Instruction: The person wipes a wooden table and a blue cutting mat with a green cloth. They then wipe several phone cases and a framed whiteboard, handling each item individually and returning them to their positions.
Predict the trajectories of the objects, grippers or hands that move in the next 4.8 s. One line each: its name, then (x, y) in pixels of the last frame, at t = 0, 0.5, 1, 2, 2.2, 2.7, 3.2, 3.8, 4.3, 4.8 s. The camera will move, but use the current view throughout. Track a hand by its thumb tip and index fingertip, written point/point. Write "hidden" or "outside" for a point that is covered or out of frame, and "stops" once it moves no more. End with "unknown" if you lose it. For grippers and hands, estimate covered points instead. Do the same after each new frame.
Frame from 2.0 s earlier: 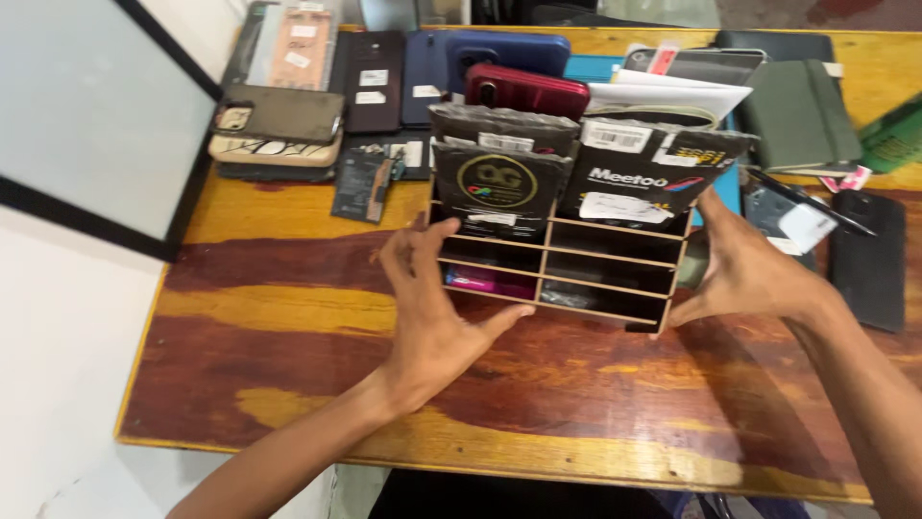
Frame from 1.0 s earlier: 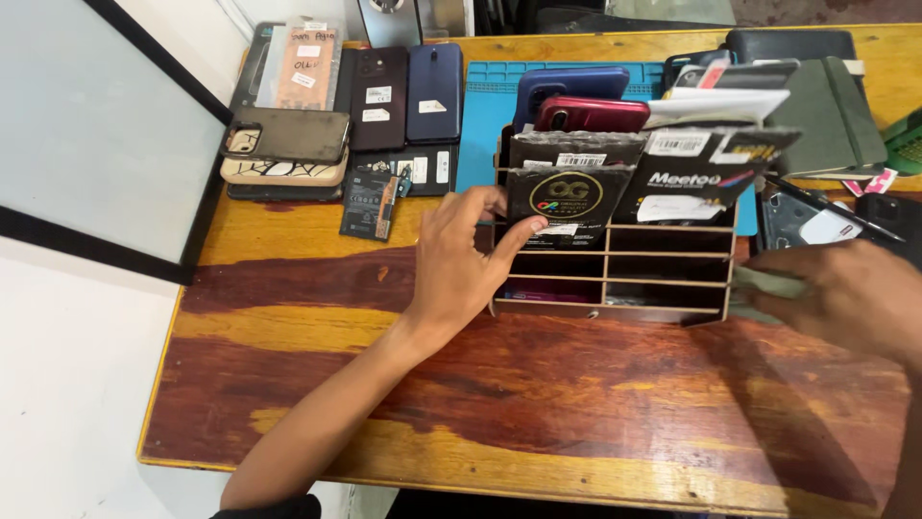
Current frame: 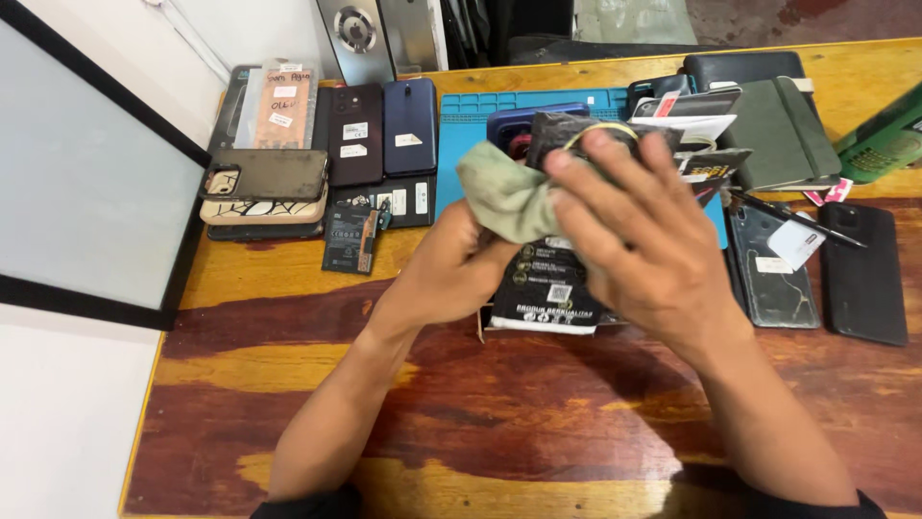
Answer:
black packet with gold OG logo: (569, 223) (553, 225) (456, 132) (368, 170) (391, 197) (487, 235) (492, 234) (584, 247) (672, 263) (706, 224)
green cloth: (516, 195) (634, 91) (521, 351) (504, 421) (614, 285) (531, 181) (678, 384) (631, 365) (722, 415) (759, 376)
left hand: (536, 228)/(557, 208) (524, 204)/(549, 171) (409, 120)/(425, 88) (286, 118)/(393, 81) (308, 148)/(494, 92) (457, 204)/(516, 183) (454, 175)/(532, 137) (604, 281)/(522, 163) (672, 264)/(678, 220) (684, 234)/(689, 184)
right hand: (578, 213)/(558, 196) (669, 178)/(650, 127) (590, 422)/(507, 378) (567, 413)/(481, 390) (630, 273)/(607, 216) (556, 294)/(519, 237) (707, 364)/(644, 345) (621, 326)/(627, 320) (696, 352)/(703, 339) (752, 301)/(757, 279)

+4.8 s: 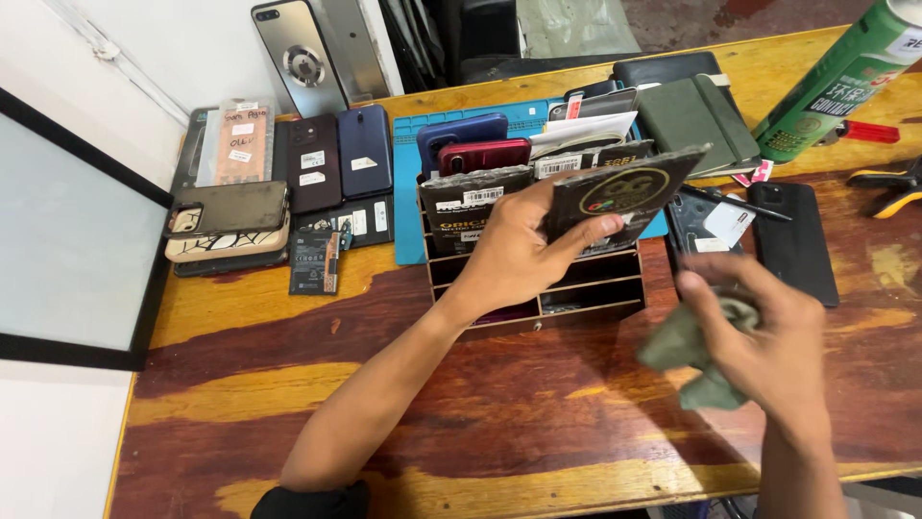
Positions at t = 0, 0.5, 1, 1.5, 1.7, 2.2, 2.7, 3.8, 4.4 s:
black packet with gold OG logo: (617, 209) (587, 226) (584, 212) stops
black Meetoo Original LCD packet: (473, 213) (473, 213) (474, 209) (448, 229) (439, 210) (409, 198) (376, 227) (450, 201) (487, 241)
green cloth: (699, 346) (649, 297) (703, 262) (486, 115) (499, 191) (588, 255) (419, 251) (590, 363) (602, 373)
left hand: (614, 223)/(614, 177) (562, 273)/(540, 194) (463, 227)/(429, 201) (458, 227)/(451, 176) (441, 218)/(436, 173) (380, 179)/(392, 139) (356, 191)/(373, 149) (443, 224)/(420, 165) (485, 269)/(456, 213)
right hand: (689, 279)/(692, 258) (619, 248)/(635, 231) (745, 212)/(711, 168) (488, 203)/(462, 170) (496, 267)/(462, 230) (625, 232)/(618, 201) (419, 278)/(413, 225) (535, 363)/(559, 367) (551, 374)/(568, 381)

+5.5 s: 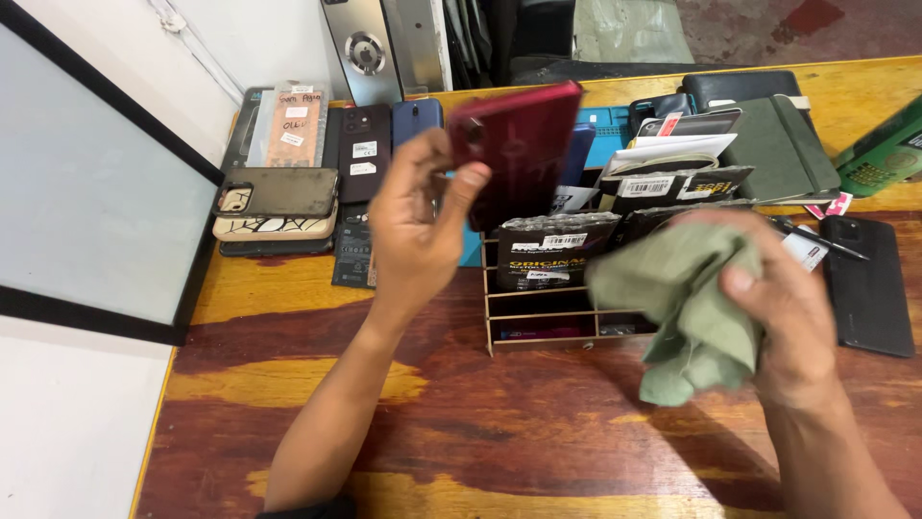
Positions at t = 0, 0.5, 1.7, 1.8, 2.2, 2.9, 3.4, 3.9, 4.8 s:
green cloth: (684, 303) (459, 74) (354, 101) (345, 187) (499, 291) (453, 142) (394, 84) (426, 196) (694, 323)
red smartphone: (514, 151) (451, 195) (359, 174) (311, 114) (330, 144) (462, 218) (418, 188) (324, 140) (369, 128)
left hand: (478, 169)/(466, 133) (430, 168)/(427, 123) (318, 134)/(348, 112) (274, 118)/(318, 92) (283, 121)/(355, 108) (476, 250)/(508, 186) (373, 149)/(414, 122) (261, 138)/(319, 89) (369, 135)/(343, 90)
right hand: (739, 274)/(695, 230) (473, 144)/(435, 97) (403, 201)/(351, 141) (402, 275)/(339, 235) (492, 240)/(461, 189) (408, 51)/(433, 49) (388, 94)/(394, 13) (427, 221)/(422, 148) (644, 261)/(628, 195)

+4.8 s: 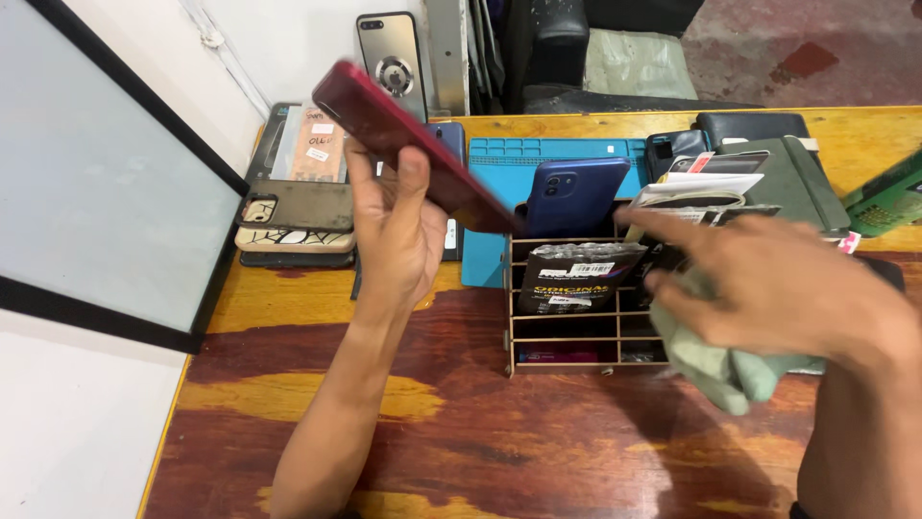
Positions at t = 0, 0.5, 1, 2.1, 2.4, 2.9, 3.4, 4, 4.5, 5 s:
black Meetoo Original LCD packet: (573, 280) (575, 294) (577, 281) (577, 281) (586, 299) (586, 310) (587, 305) (600, 275) stops
green cloth: (713, 353) (704, 374) (712, 335) (735, 351) (713, 360) (717, 373) (716, 377) (722, 342) (696, 110) (558, 174)
red smartphone: (415, 151) (535, 199) (563, 219) (566, 236) (572, 226) (587, 215) (590, 230) stops
blue phone without screen: (573, 196) (573, 196) (573, 196) (573, 196) (573, 196) (573, 196) (573, 196) (576, 171) (519, 148) (522, 196)
left hand: (409, 157)/(385, 113) (523, 225)/(509, 173) (536, 250)/(515, 224) (511, 239)/(529, 206) (538, 253)/(551, 215) (555, 249)/(560, 212) (510, 221)/(503, 214) (537, 206)/(538, 179) (477, 168)/(474, 130) (535, 241)/(524, 157)
right hand: (665, 290)/(648, 225) (646, 328)/(623, 277) (666, 290)/(650, 243) (682, 292)/(653, 239) (650, 324)/(622, 282) (674, 349)/(635, 301) (681, 358)/(633, 306) (674, 302)/(651, 258) (743, 147)/(798, 57) (541, 21)/(534, 66)

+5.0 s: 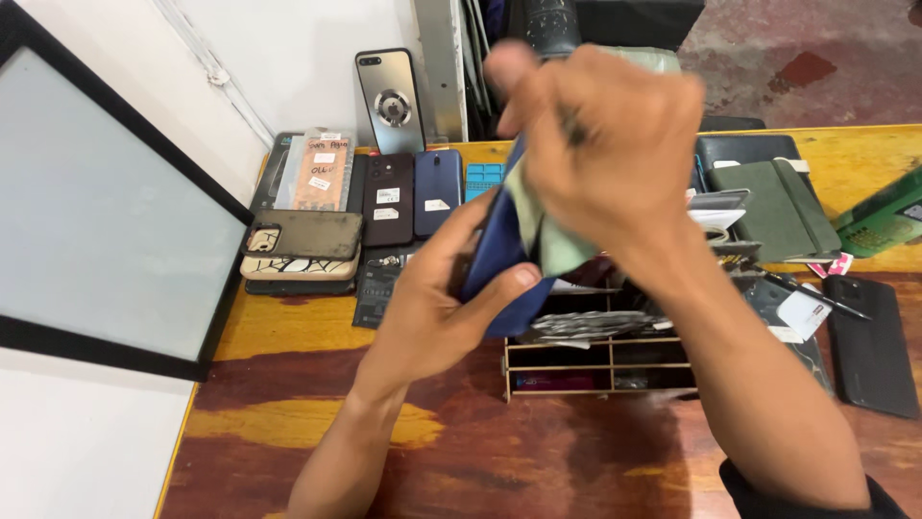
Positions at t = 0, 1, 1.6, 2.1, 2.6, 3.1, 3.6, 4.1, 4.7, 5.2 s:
green cloth: (545, 216) (650, 95) (525, 352) (430, 179) (558, 367) (510, 165) (537, 469) (505, 399) (488, 396) (650, 130)
blue phone without screen: (507, 245) (502, 230) (453, 191) (439, 162) (475, 204) (479, 248) (455, 208) (472, 223) (444, 217) (473, 200)
left hand: (525, 277)/(514, 196) (493, 232)/(488, 163) (446, 189)/(428, 135) (406, 196)/(404, 143) (438, 185)/(449, 152) (461, 191)/(473, 153) (432, 176)/(465, 190) (443, 186)/(467, 156) (436, 222)/(469, 167) (422, 181)/(499, 182)
right hand: (522, 78)/(519, 116) (723, 3)/(706, 24) (496, 356)/(490, 339) (424, 214)/(403, 146) (544, 308)/(525, 289) (503, 221)/(491, 181) (463, 412)/(480, 379) (459, 293)/(483, 323) (433, 349)/(460, 335) (637, 164)/(667, 118)

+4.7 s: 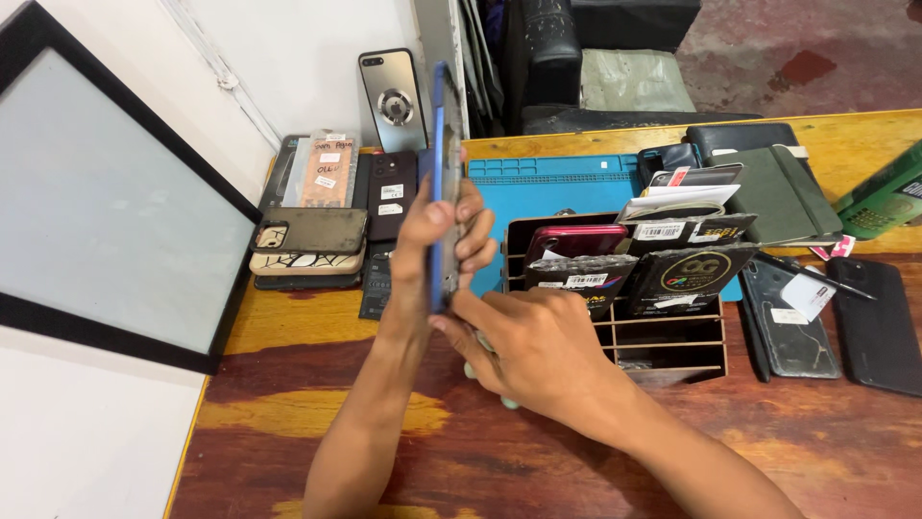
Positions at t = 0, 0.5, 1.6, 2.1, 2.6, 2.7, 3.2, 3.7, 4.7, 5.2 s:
green cloth: (493, 375) (641, 100) (496, 162) (550, 362) (538, 333) (542, 335) (546, 329) (544, 324) (596, 344) (639, 353)
blue phone without screen: (445, 190) (473, 177) (442, 177) (411, 170) (466, 210) (471, 214) (488, 225) (502, 236) (501, 224) (494, 223)
left hand: (438, 203)/(470, 152) (424, 167)/(499, 167) (447, 187)/(442, 141) (407, 177)/(413, 131) (447, 205)/(463, 155) (453, 210)/(475, 162) (475, 229)/(489, 169) (489, 240)/(501, 168) (486, 221)/(492, 161) (479, 216)/(492, 167)
right hand: (438, 329)/(464, 317) (630, 135)/(656, 86) (504, 150)/(525, 109) (529, 289)/(492, 263) (509, 218)/(496, 210) (513, 211)/(499, 214) (523, 222)/(527, 166) (536, 253)/(545, 100) (547, 269)/(599, 131) (570, 272)/(565, 233)

